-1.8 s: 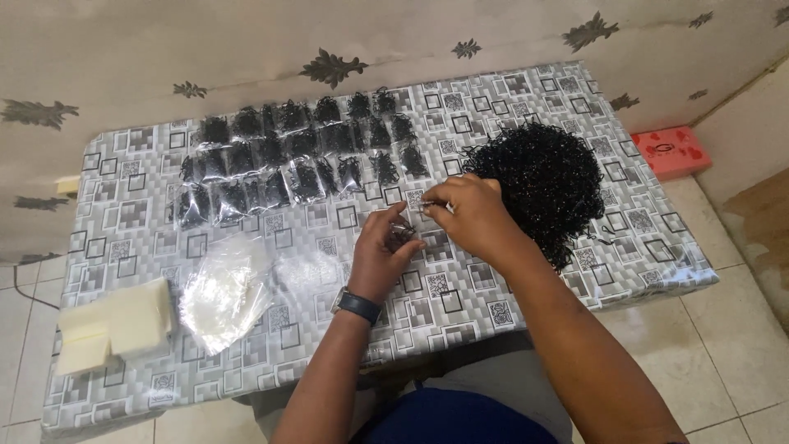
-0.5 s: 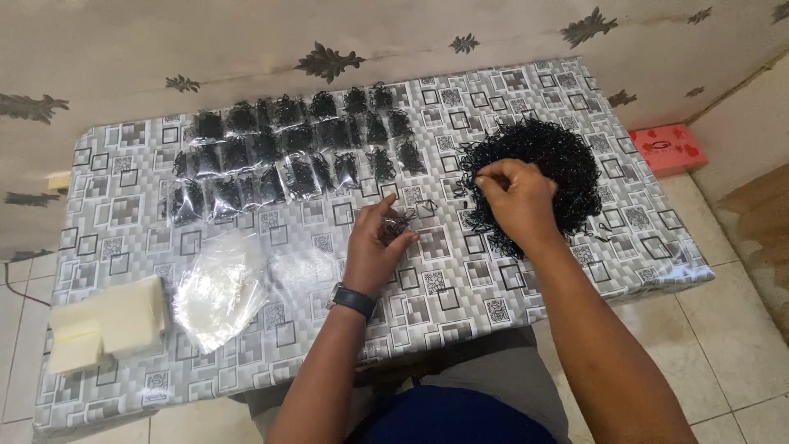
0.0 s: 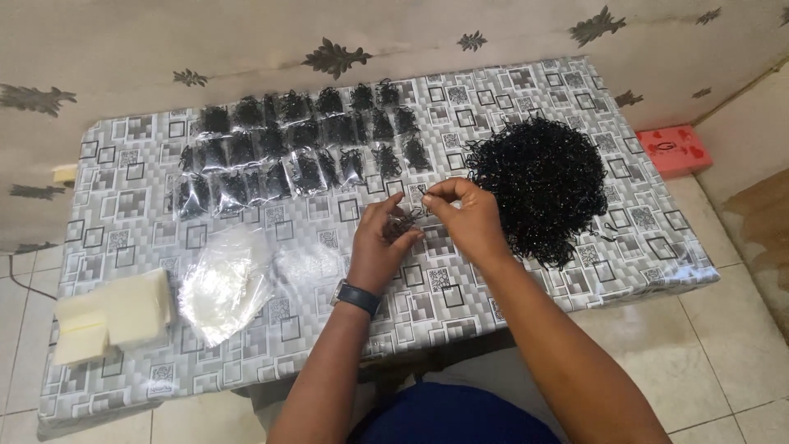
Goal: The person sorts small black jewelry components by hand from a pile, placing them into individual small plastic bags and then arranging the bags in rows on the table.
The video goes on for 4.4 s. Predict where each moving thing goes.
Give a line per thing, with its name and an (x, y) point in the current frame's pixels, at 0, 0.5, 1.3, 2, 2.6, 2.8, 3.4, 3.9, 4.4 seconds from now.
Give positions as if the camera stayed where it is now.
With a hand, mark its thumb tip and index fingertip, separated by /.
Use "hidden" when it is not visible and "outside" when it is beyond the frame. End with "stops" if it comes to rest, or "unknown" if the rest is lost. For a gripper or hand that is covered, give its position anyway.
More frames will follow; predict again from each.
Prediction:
small clear plastic bag for black components: (399, 222) (403, 225) (397, 220) (407, 226) (405, 227) (406, 223) (400, 219) (397, 212) (381, 209)
left hand: (424, 237)/(402, 193) (426, 240)/(405, 194) (416, 232)/(389, 192) (427, 242)/(407, 196) (425, 244)/(407, 197) (422, 242)/(402, 195) (409, 231)/(398, 204) (399, 221)/(393, 209) (387, 215)/(385, 215)
right hand: (425, 202)/(427, 194) (426, 203)/(425, 196) (495, 214)/(497, 202) (461, 198)/(458, 188) (428, 203)/(427, 196) (432, 198)/(420, 191) (482, 198)/(486, 175) (445, 234)/(446, 228) (411, 277)/(412, 257)

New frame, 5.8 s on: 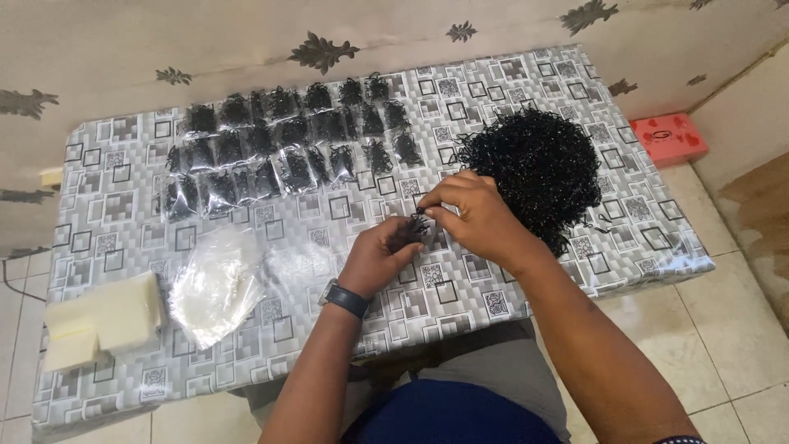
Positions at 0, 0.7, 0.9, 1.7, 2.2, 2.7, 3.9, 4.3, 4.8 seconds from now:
left hand: (419, 247)/(417, 225) (419, 247)/(415, 215) (419, 246)/(416, 214) (419, 244)/(412, 215) (416, 242)/(411, 218) (415, 246)/(414, 221) (412, 249)/(415, 210) stops
right hand: (432, 211)/(423, 209) (436, 207)/(417, 206) (441, 212)/(410, 203) (446, 224)/(433, 199) (453, 225)/(446, 220) (426, 210)/(418, 208) (426, 204)/(426, 192) (471, 205)/(476, 185) (461, 203)/(460, 196)

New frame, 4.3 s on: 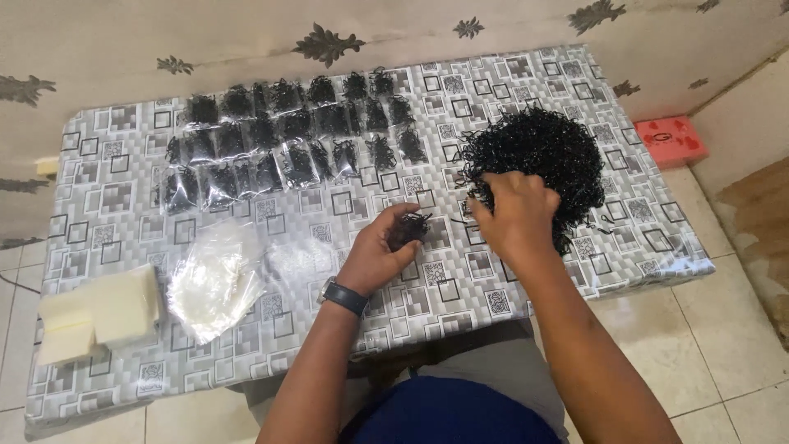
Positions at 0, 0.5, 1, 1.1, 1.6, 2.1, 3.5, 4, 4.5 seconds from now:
small clear plastic bag for black components: (408, 229) (409, 232) (409, 231) (409, 231) (410, 222) (397, 175) hidden hidden hidden
left hand: (414, 245)/(417, 205) (417, 248)/(419, 208) (415, 246)/(417, 204) (416, 245)/(417, 203) (413, 234)/(409, 203) (391, 217)/(363, 183) (398, 226)/(387, 194) (390, 246)/(382, 213) (225, 290)/(220, 281)
right hand: (476, 204)/(482, 183) (468, 202)/(467, 194) (431, 206)/(425, 206) (426, 213)/(420, 213) (441, 225)/(432, 209) (410, 191)/(411, 186) (459, 227)/(461, 203) (494, 235)/(558, 178) (516, 225)/(558, 186)

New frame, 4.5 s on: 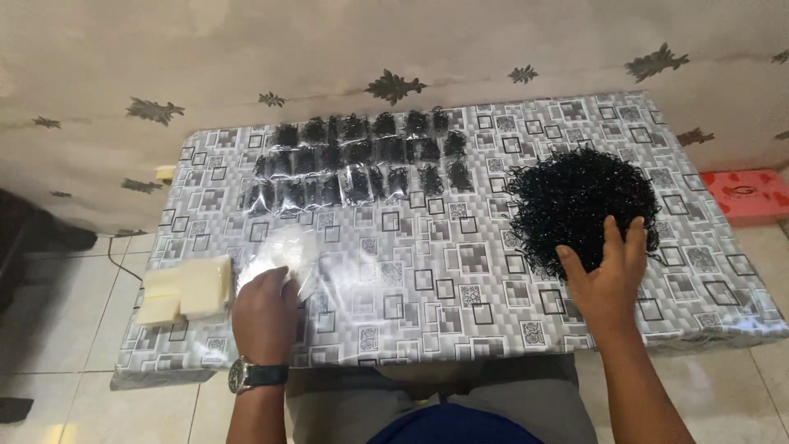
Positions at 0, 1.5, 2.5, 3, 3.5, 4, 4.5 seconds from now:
small clear plastic bag for black components: hidden (457, 255) (459, 253) (455, 254) (455, 255) (459, 254) (465, 222)
left hand: (290, 279)/(287, 270) (453, 254)/(452, 245) (452, 254)/(448, 244) (449, 253)/(441, 242) (449, 252)/(444, 244) (448, 251)/(446, 239) (456, 209)/(460, 201)
right hand: (562, 252)/(609, 219) (460, 258)/(457, 264) (473, 259)/(476, 252) (467, 259)/(472, 254) (467, 260)/(473, 250) (472, 253)/(473, 249) (481, 218)/(481, 215)

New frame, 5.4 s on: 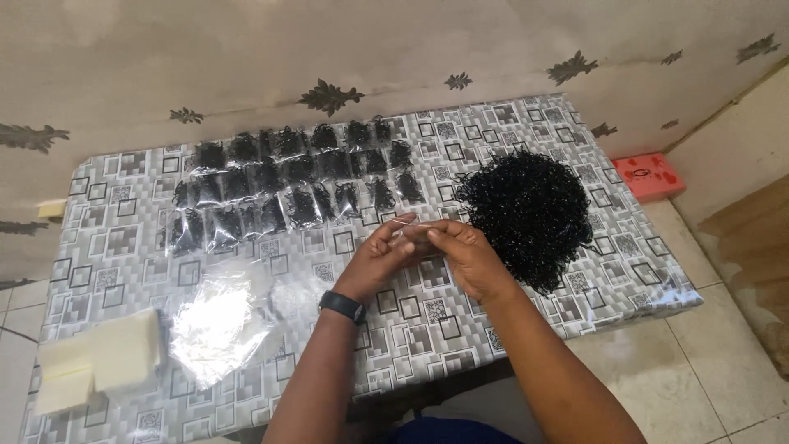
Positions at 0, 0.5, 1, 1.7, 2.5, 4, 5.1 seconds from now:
small clear plastic bag for black components: (413, 238) (420, 245) (403, 243) (413, 244) (414, 247) (399, 243) (397, 243)
left hand: (416, 245)/(414, 210) (430, 258)/(420, 216) (420, 249)/(402, 214) (425, 258)/(415, 217) (425, 258)/(420, 216) (415, 247)/(394, 214) (420, 251)/(397, 215)
right hand: (425, 233)/(419, 225) (437, 250)/(420, 240) (461, 228)/(463, 223) (431, 233)/(431, 233) (427, 247)/(415, 241) (466, 216)/(468, 210) (497, 218)/(498, 206)

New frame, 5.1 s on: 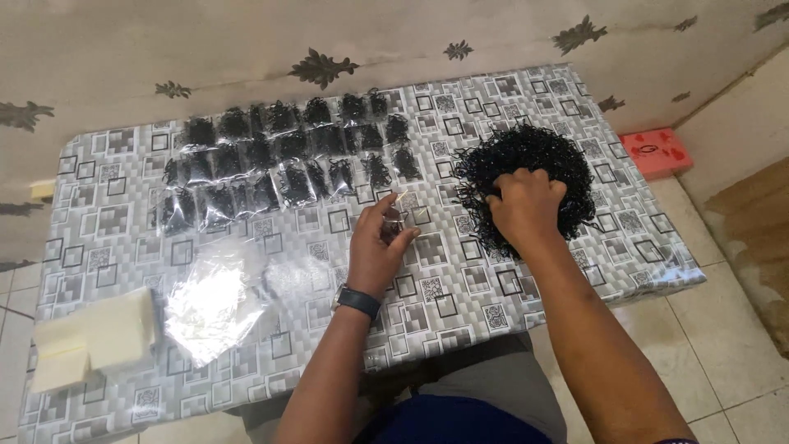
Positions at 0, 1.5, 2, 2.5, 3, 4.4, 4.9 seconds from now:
small clear plastic bag for black components: (394, 223) (395, 225) (394, 224) (402, 228) (406, 225) (415, 230) (418, 228)
left hand: (418, 231)/(394, 195) (417, 231)/(393, 194) (419, 232)/(393, 194) (423, 237)/(404, 197) (421, 236)/(401, 196) (416, 240)/(412, 219) (418, 241)/(412, 218)
right hand: (498, 197)/(499, 185) (446, 207)/(433, 196) (500, 212)/(504, 199) (457, 196)/(460, 184) (431, 209)/(427, 200) (448, 205)/(447, 195) (429, 206)/(417, 200)

